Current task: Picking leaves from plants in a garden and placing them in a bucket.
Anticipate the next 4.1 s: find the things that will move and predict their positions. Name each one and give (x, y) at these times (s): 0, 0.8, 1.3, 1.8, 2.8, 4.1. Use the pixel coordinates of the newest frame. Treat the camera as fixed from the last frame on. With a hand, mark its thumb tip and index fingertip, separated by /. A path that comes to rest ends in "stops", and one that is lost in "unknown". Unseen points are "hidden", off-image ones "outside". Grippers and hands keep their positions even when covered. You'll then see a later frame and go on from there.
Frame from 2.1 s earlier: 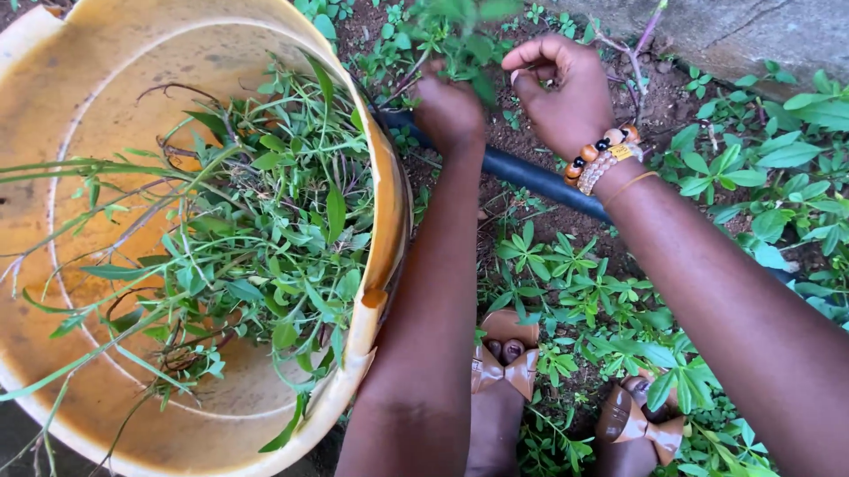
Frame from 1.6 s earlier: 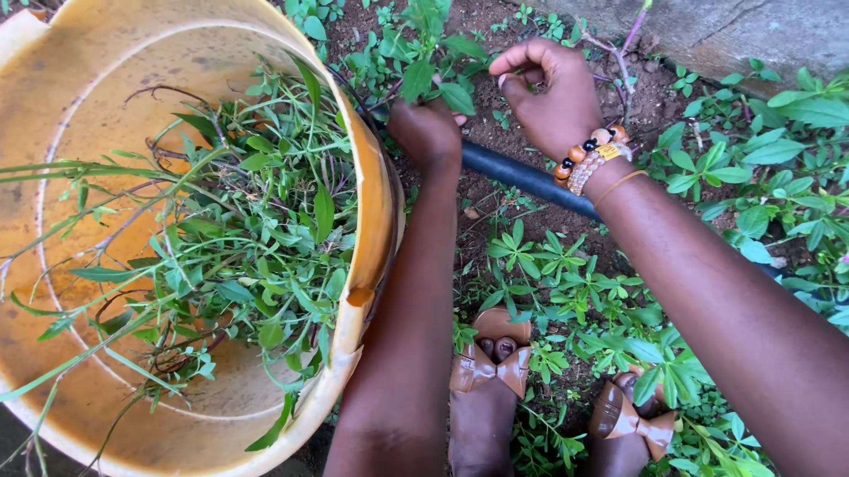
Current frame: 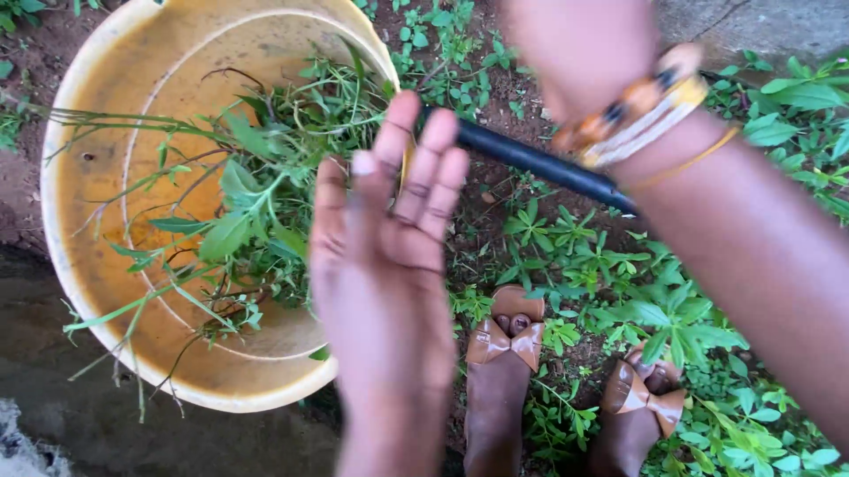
small bunch of green sprigs: hidden (498, 55) (497, 66) (492, 63) (482, 58) (460, 56)
left hand: (356, 171)/(330, 140) (490, 110)/(462, 83) (468, 77)/(469, 76) (474, 79)/(467, 85) (454, 77)/(459, 59) (463, 62)/(453, 50)
right hand: (559, 260)/(547, 260) (603, 407)/(612, 363) (672, 384)/(660, 363) (629, 317)/(630, 290) (562, 60)/(554, 55) (458, 61)/(465, 70)

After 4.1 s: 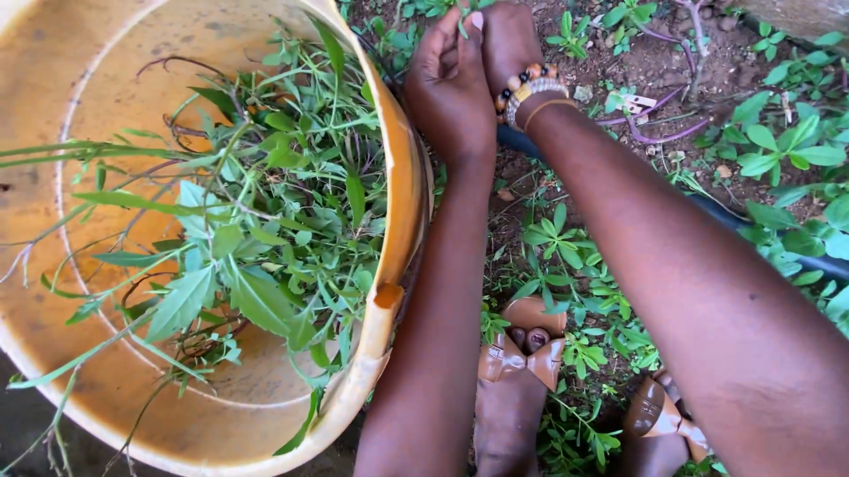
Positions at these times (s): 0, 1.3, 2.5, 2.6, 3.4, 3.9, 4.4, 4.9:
small bunch of green sprigs: (464, 13) hidden (155, 331) (121, 304) (130, 341) (94, 382) hidden hidden
left hand: (467, 21)/(454, 6) (492, 50)/(493, 35) (225, 314)/(194, 299) (220, 310)/(202, 305) (194, 353)/(148, 335) (166, 325)/(124, 305) unknown
right hand: (461, 20)/(470, 31) (533, 7)/(551, 7) (218, 327)/(204, 295) (213, 328)/(217, 298) (191, 334)/(176, 296) (153, 322)/(60, 263) (173, 252)/(58, 125) outside

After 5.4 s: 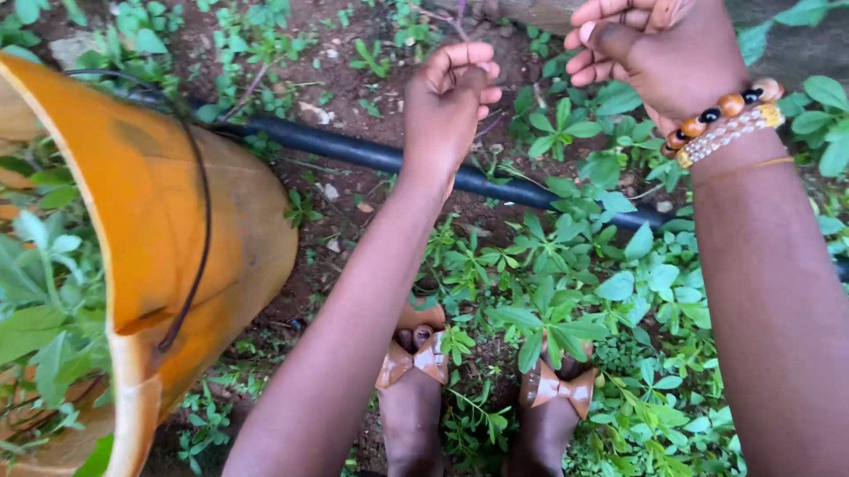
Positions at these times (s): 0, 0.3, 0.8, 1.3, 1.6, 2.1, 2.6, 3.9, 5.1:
small pointed green leaf: (523, 103) (523, 103) (523, 84) (517, 47) (514, 49) (388, 35) outside hidden hidden
left hand: (479, 66)/(481, 49) (505, 103)/(501, 76) (510, 95)/(520, 79) (509, 75)/(508, 64) (510, 74)/(508, 66) (436, 77)/(423, 76) outside (649, 143)/(652, 126) (634, 162)/(635, 143)
right hand: (592, 30)/(582, 18) (738, 62)/(755, 47) (663, 89)/(673, 72) (563, 50)/(565, 60) (564, 47)/(566, 60) (500, 61)/(484, 38) (18, 396)/outside (685, 116)/(748, 65) (682, 119)/(695, 95)

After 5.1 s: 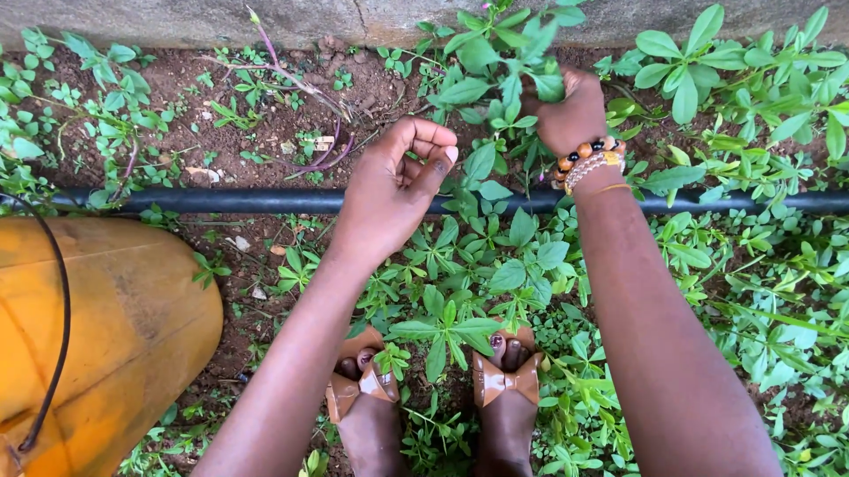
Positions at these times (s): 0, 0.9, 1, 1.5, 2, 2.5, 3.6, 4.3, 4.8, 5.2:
branching weed with pink flower: (494, 60) (475, 69) (482, 71) (518, 116) (476, 163) (364, 152) (370, 167) (329, 107) (340, 115) (320, 119)
left hand: (450, 161)/(449, 143) (435, 162)/(434, 144) (436, 161)/(433, 145) (433, 177)/(431, 161) (378, 157)/(389, 132) (290, 127)/(325, 131) (317, 154)/(316, 131) (260, 130)/(261, 109) (277, 145)/(283, 125) (283, 149)/(286, 133)
right hand: (523, 101)/(526, 78) (480, 110)/(510, 99) (486, 113)/(509, 99) (517, 156)/(523, 151) (476, 145)/(464, 136) (363, 171)/(343, 142) (469, 135)/(461, 112) (484, 127)/(476, 108) (430, 153)/(421, 130) (392, 179)/(387, 133)

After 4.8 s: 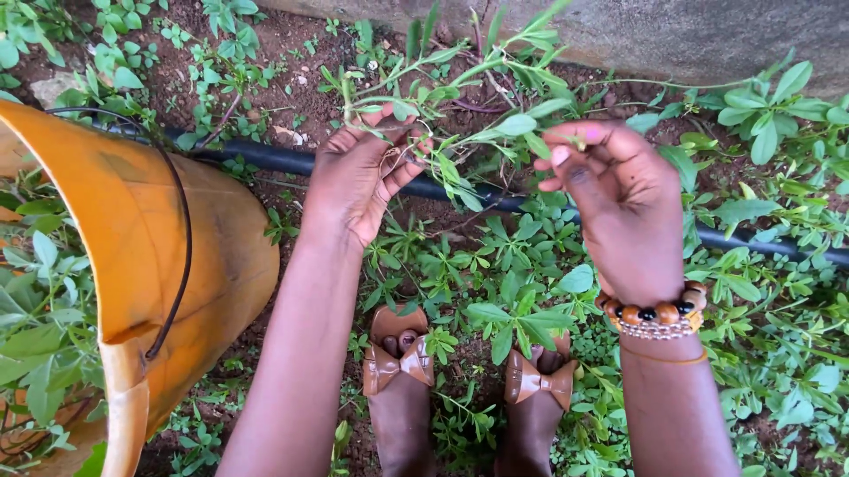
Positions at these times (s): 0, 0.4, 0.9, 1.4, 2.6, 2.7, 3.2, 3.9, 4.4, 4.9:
branching weed with pink flower: (451, 106) (441, 107) (363, 80) (293, 75) (322, 113) (323, 120) (341, 98) stops
weed with long blue-green leaves: (583, 122) (583, 122) (583, 122) (583, 122) (583, 122) (583, 122) (583, 122) (599, 86) (612, 81) (647, 123)
left hand: (392, 124)/(397, 107) (395, 129)/(396, 114) (348, 126)/(362, 118) (288, 92)/(296, 88) (285, 101)/(292, 89) (281, 101)/(287, 91) (454, 100)/(466, 74) (531, 150)/(533, 134) (531, 158)/(532, 141) (516, 112)/(529, 93)
right hand: (561, 157)/(558, 134) (512, 176)/(520, 132) (401, 226)/(403, 141) (449, 210)/(437, 173) (472, 204)/(461, 185) (477, 205)/(467, 182) (586, 103)/(599, 96) (586, 104)/(588, 97) (567, 112)/(577, 107) (562, 106)/(542, 85)

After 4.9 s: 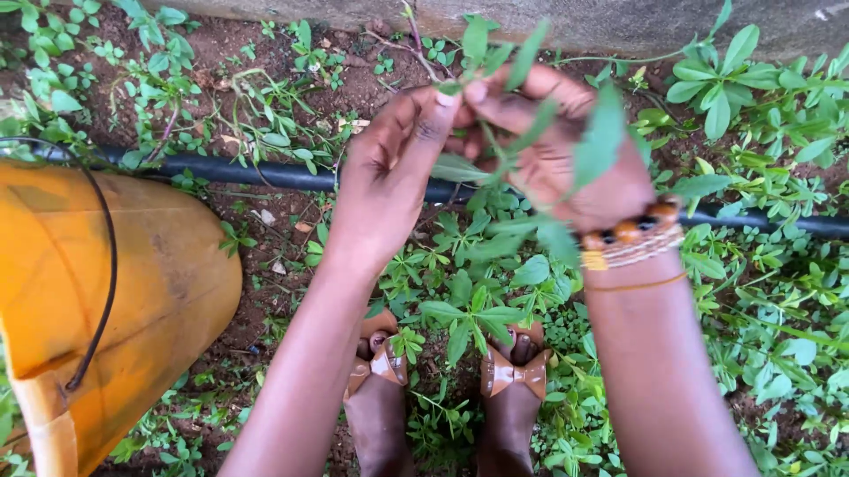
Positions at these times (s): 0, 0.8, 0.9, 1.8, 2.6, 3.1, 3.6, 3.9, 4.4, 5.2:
weed with long blue-green leaves: (531, 139) outside hidden hidden hidden hidden hidden hidden hidden hidden
long thin green stem: (637, 60) (637, 60) (637, 60) (637, 60) (658, 60) (653, 52) (641, 78) (599, 86) stops
small leafy seedling: hidden hidden hidden (509, 36) (509, 36) (509, 36) (509, 36) (488, 38) (485, 63) (452, 43)
right hand: (501, 108)/(480, 86) outside outside (556, 110)/(550, 76) (535, 91)/(538, 99) (501, 142)/(500, 136) (521, 89)/(525, 67) (476, 83)/(490, 59) (496, 100)/(503, 93) (472, 67)/(471, 56)

